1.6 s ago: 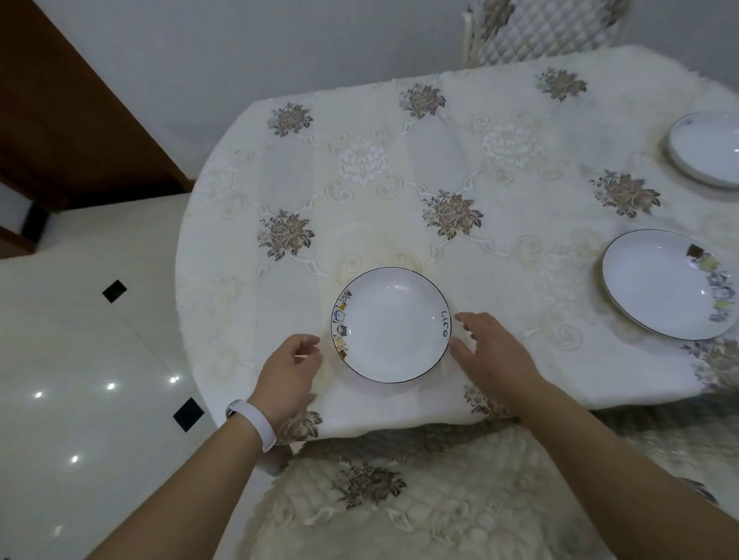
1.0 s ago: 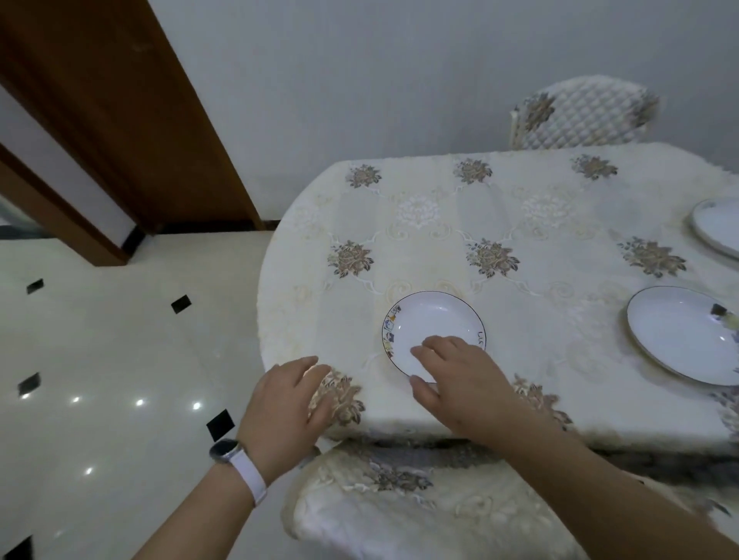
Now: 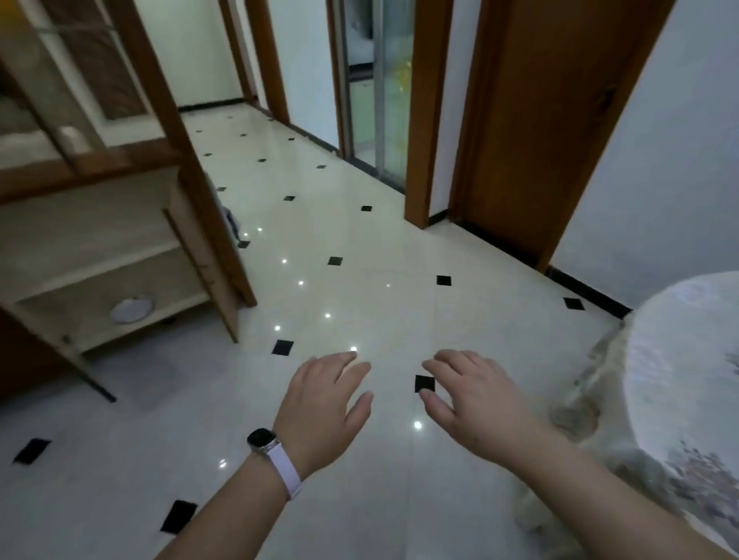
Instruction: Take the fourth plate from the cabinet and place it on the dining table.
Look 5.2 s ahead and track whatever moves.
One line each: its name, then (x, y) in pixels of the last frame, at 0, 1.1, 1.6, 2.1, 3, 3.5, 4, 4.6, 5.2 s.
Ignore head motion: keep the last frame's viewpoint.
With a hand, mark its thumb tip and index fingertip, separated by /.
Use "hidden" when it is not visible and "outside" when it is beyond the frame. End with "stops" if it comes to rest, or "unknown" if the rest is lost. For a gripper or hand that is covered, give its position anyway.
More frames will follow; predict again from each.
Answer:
left hand: (366, 394)/(363, 371) (213, 276)/(203, 271) (178, 262)/(167, 256) (85, 256)/(80, 252) (16, 252)/(15, 250) (12, 212)/(10, 215) (25, 222)/(26, 224) (67, 276)/(67, 277) (105, 322)/(104, 323)
right hand: (426, 393)/(431, 376) (254, 252)/(253, 255) (219, 241)/(216, 239) (127, 233)/(128, 229) (56, 232)/(69, 237) (52, 204)/(60, 207) (61, 210)/(70, 213) (91, 260)/(102, 263) (131, 309)/(136, 306)

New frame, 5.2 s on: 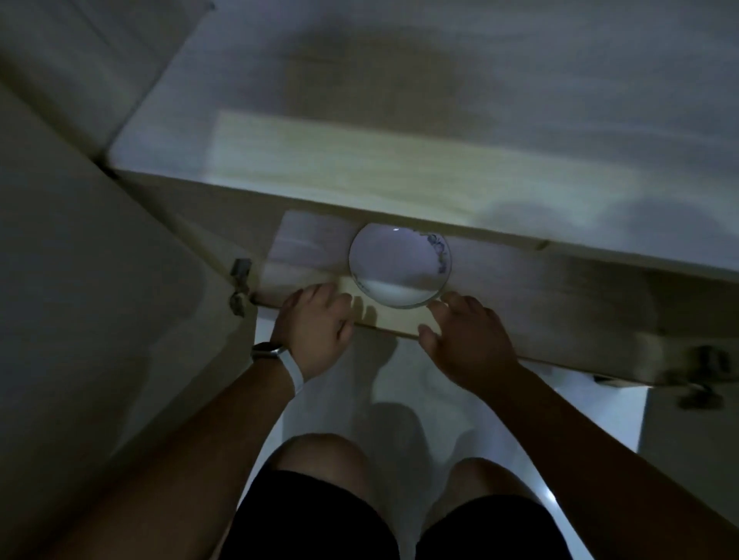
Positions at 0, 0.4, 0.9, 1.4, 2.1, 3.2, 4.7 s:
white plate with cartoon rim: (400, 262) (400, 262) (400, 263) (401, 278) (409, 347) hidden hidden
left hand: (345, 324)/(341, 311) (363, 287)/(353, 287) (362, 271)/(361, 257) (364, 290)/(359, 271) (365, 380)/(345, 343) unknown
right hand: (424, 331)/(435, 311) (431, 291)/(447, 290) (421, 281)/(444, 271) (434, 302)/(446, 279) (460, 377)/(466, 327) unknown

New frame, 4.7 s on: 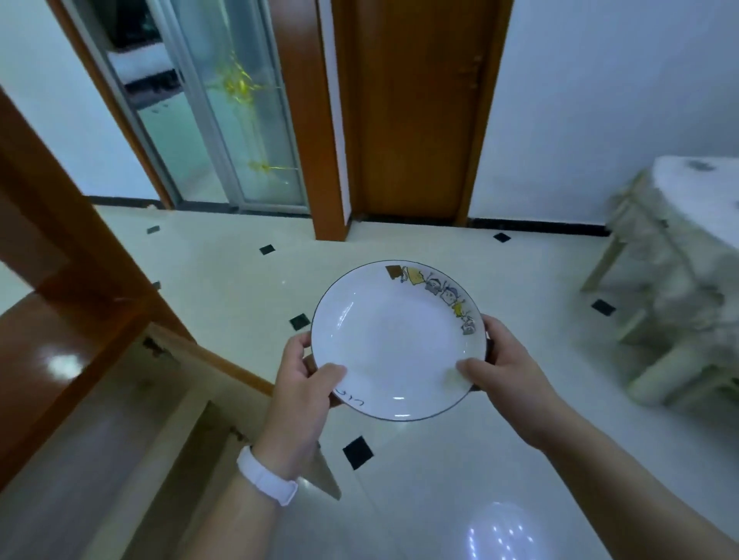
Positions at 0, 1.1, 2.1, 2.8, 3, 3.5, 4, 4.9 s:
white plate with cartoon rim: (398, 341) outside outside outside (714, 117) (642, 90) (624, 86) (684, 72)
left hand: (343, 369)/(334, 337) outside (716, 176)/(723, 160) (703, 126)/(706, 112) (679, 123)/(679, 109) (615, 97)/(619, 85) (602, 89)/(604, 81) (662, 74)/(669, 66)
right hand: (463, 367)/(452, 320) outside outside outside outside (663, 98)/(666, 87) (642, 93)/(643, 86) (695, 79)/(703, 75)

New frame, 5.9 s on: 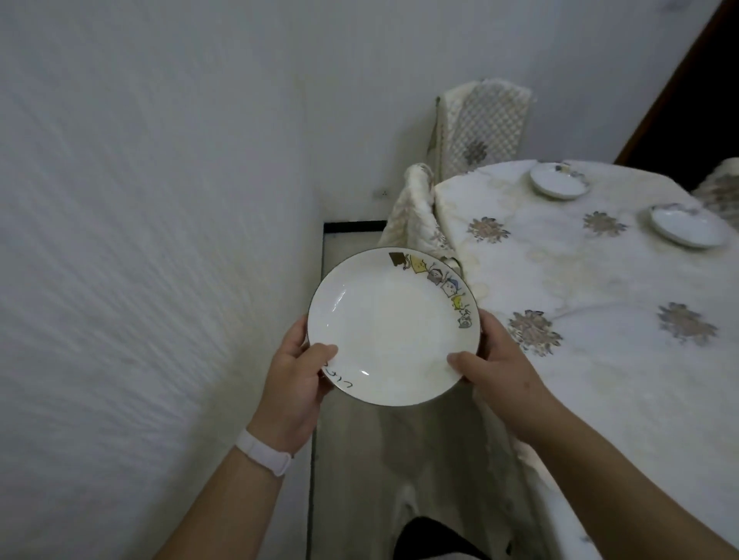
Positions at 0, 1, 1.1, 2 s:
white plate with cartoon rim: (394, 327) (467, 166) (472, 163) (504, 205)
left hand: (334, 351)/(335, 311) (431, 166)/(437, 146) (437, 161)/(443, 143) (479, 192)/(502, 184)
right hand: (450, 357)/(451, 311) (491, 190)/(498, 173) (495, 184)/(502, 170) (498, 226)/(519, 223)

